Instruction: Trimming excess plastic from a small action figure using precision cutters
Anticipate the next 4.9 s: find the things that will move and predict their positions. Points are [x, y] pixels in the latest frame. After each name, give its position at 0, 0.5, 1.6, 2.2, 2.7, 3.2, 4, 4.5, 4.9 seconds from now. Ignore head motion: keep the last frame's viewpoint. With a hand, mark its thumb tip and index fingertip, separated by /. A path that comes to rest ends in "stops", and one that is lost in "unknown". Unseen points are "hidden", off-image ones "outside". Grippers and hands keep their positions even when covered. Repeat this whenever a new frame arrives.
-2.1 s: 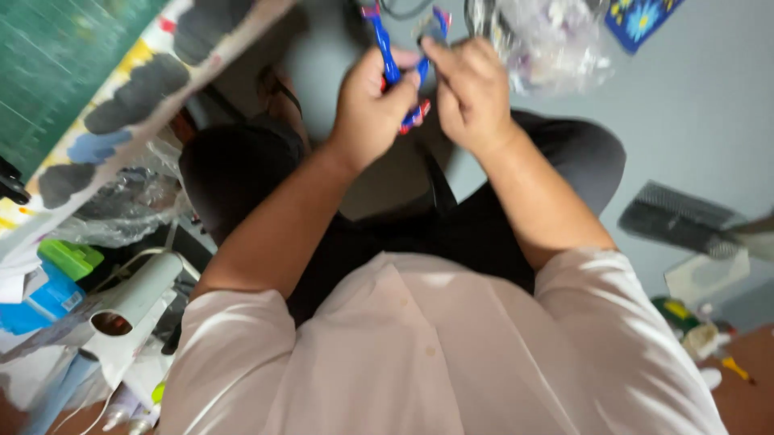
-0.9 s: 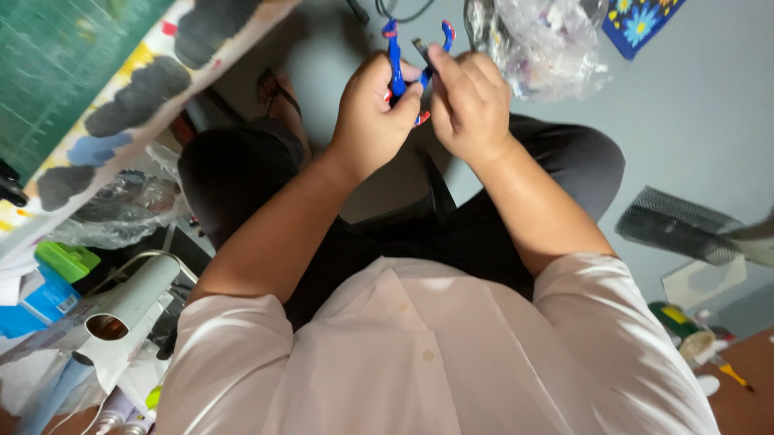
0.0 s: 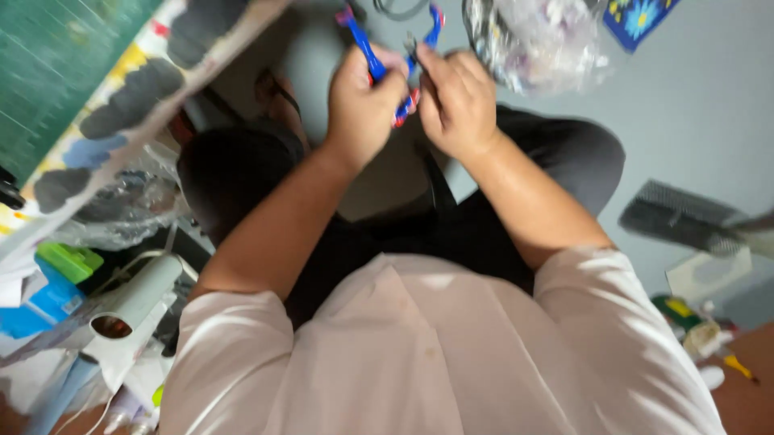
blue and red action figure: [389, 82] [393, 73] [398, 79] [398, 78] [405, 84] [407, 78] [400, 84] [414, 112] [418, 111]
small gray-blue sanding sponge: [414, 51] [446, 41] [443, 78] [443, 75] [443, 46] [519, 24] [494, 63] [464, 106] [455, 107]
left hand: [401, 71]/[400, 67] [408, 63]/[408, 49] [412, 75]/[407, 75] [412, 72]/[409, 74] [422, 84]/[418, 78] [414, 89]/[403, 87] [416, 83]/[408, 73] [425, 89]/[423, 86] [428, 86]/[421, 99]
right hand: [429, 78]/[423, 48] [446, 55]/[451, 37] [442, 63]/[448, 67] [440, 59]/[443, 62] [440, 43]/[443, 43] [502, 29]/[514, 22] [467, 63]/[488, 58] [478, 90]/[481, 86] [468, 87]/[469, 88]

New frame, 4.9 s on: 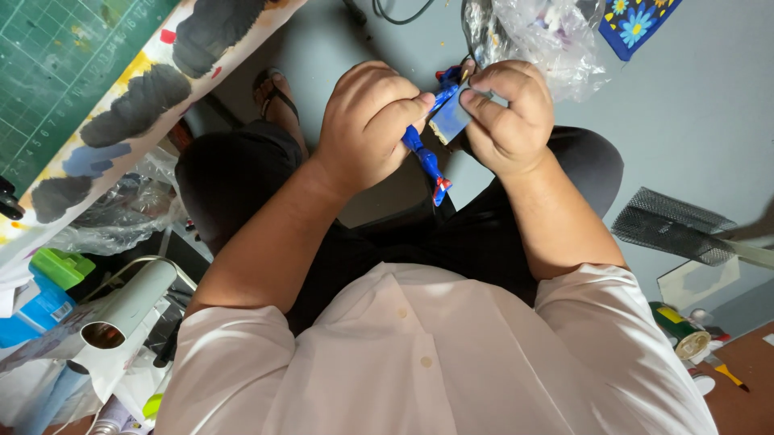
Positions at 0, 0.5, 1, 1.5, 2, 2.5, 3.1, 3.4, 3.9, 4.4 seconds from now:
blue and red action figure: [418, 121] [421, 116] [403, 86] [400, 89] [424, 118] [430, 86] [418, 95] [407, 83] [406, 88] [407, 90]
small gray-blue sanding sponge: [455, 116] [469, 106] [473, 81] [462, 78] [483, 92] [490, 62] [476, 66] [457, 77] [438, 102] [430, 111]
left hand: [430, 96]/[422, 109] [431, 96]/[421, 107] [411, 84]/[419, 67] [403, 64]/[418, 60] [435, 109]/[422, 111] [428, 97]/[432, 58] [401, 105]/[422, 61] [400, 99]/[417, 54] [394, 108]/[414, 60] [394, 109]/[415, 61]
right hand: [468, 96]/[469, 97] [468, 93]/[478, 85] [457, 73]/[470, 73] [445, 72]/[454, 73] [468, 112]/[464, 104] [476, 84]/[476, 73] [457, 80]/[475, 74] [484, 69]/[458, 64] [450, 94]/[431, 80] [440, 97]/[427, 81]

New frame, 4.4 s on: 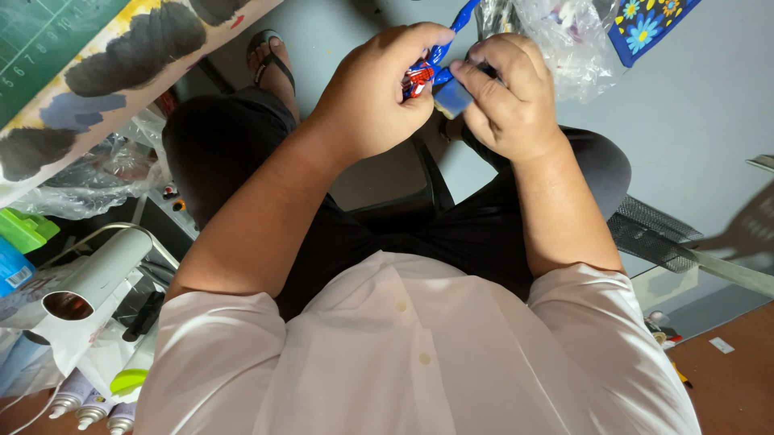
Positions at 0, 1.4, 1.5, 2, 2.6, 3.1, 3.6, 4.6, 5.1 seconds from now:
blue and red action figure: [432, 71] [432, 71] [431, 68] [431, 68] [428, 50] [435, 56] [433, 57] [431, 56] [439, 53]
small gray-blue sanding sponge: [455, 97] [449, 94] [444, 99] [449, 88] [495, 43] [459, 47] [457, 45] [457, 49] [475, 54]
left hand: [415, 90]/[445, 40] [417, 95]/[450, 43] [419, 92]/[446, 39] [414, 97]/[446, 39] [417, 54]/[437, 39] [432, 69]/[443, 23] stops
right hand: [467, 83]/[456, 64] [450, 84]/[449, 73] [454, 100]/[439, 83] [456, 83]/[445, 69] [502, 53]/[503, 32] [461, 52]/[463, 39] [458, 50]/[463, 43] [458, 57]/[460, 48] [476, 57]/[479, 55]

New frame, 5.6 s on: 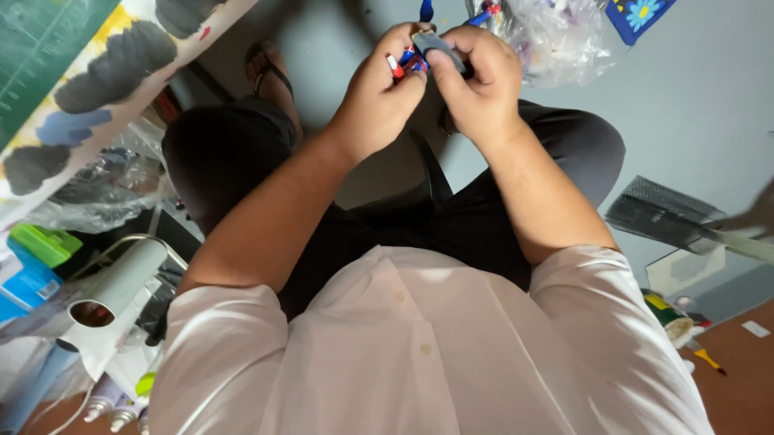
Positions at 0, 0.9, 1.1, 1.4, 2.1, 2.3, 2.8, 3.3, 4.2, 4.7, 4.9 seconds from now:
blue and red action figure: [416, 58] [416, 56] [414, 50] [421, 56] [418, 56] [418, 57] [419, 50] [426, 82] stops
small gray-blue sanding sponge: [437, 50] [440, 48] [442, 45] [451, 45] [450, 48] [449, 51] [452, 42] [442, 55] [449, 61] stops
left hand: [415, 71]/[430, 28] [420, 67]/[435, 35] [421, 66]/[433, 37] [420, 72]/[437, 30] [414, 76]/[430, 28] [411, 82]/[421, 15] [419, 68]/[427, 41] [416, 89]/[402, 72] [419, 85]/[405, 75] [415, 87]/[421, 76] [410, 91]/[426, 77]
right hand: [434, 51]/[443, 50] [436, 47]/[441, 48] [435, 47]/[441, 48] [444, 44]/[452, 41] [437, 45]/[444, 44] [438, 49]/[446, 47] [444, 42]/[455, 38] [435, 55]/[444, 50] [438, 64]/[444, 57] stops

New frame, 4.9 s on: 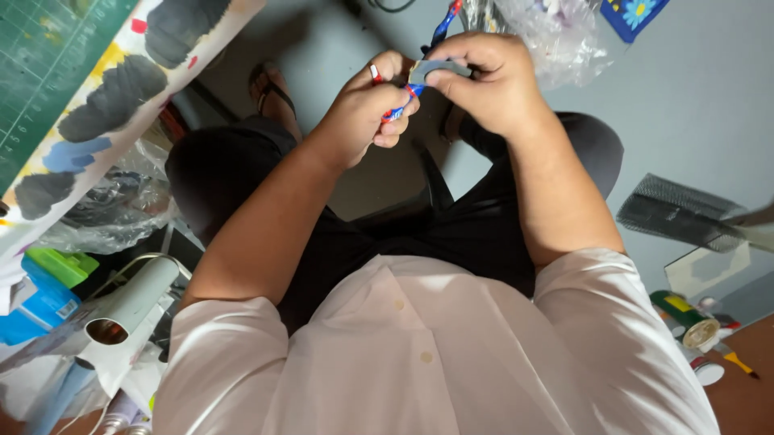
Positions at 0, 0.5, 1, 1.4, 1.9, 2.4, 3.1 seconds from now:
blue and red action figure: [414, 93] [416, 93] [410, 74] [409, 66] [411, 71] [415, 71] [425, 74]
small gray-blue sanding sponge: [437, 70] [431, 71] [457, 54] [437, 55] [435, 48] stops
left hand: [399, 100]/[413, 86] [406, 100]/[412, 85] [405, 95]/[415, 68] [403, 63]/[416, 64] [409, 74]/[411, 71] [412, 75]/[411, 73] [412, 66]/[414, 78]
right hand: [426, 73]/[430, 65] [420, 75]/[425, 66] [459, 52]/[473, 40] [442, 50]/[449, 49] [431, 52]/[440, 51] [437, 51]/[444, 48] [442, 42]/[452, 44]

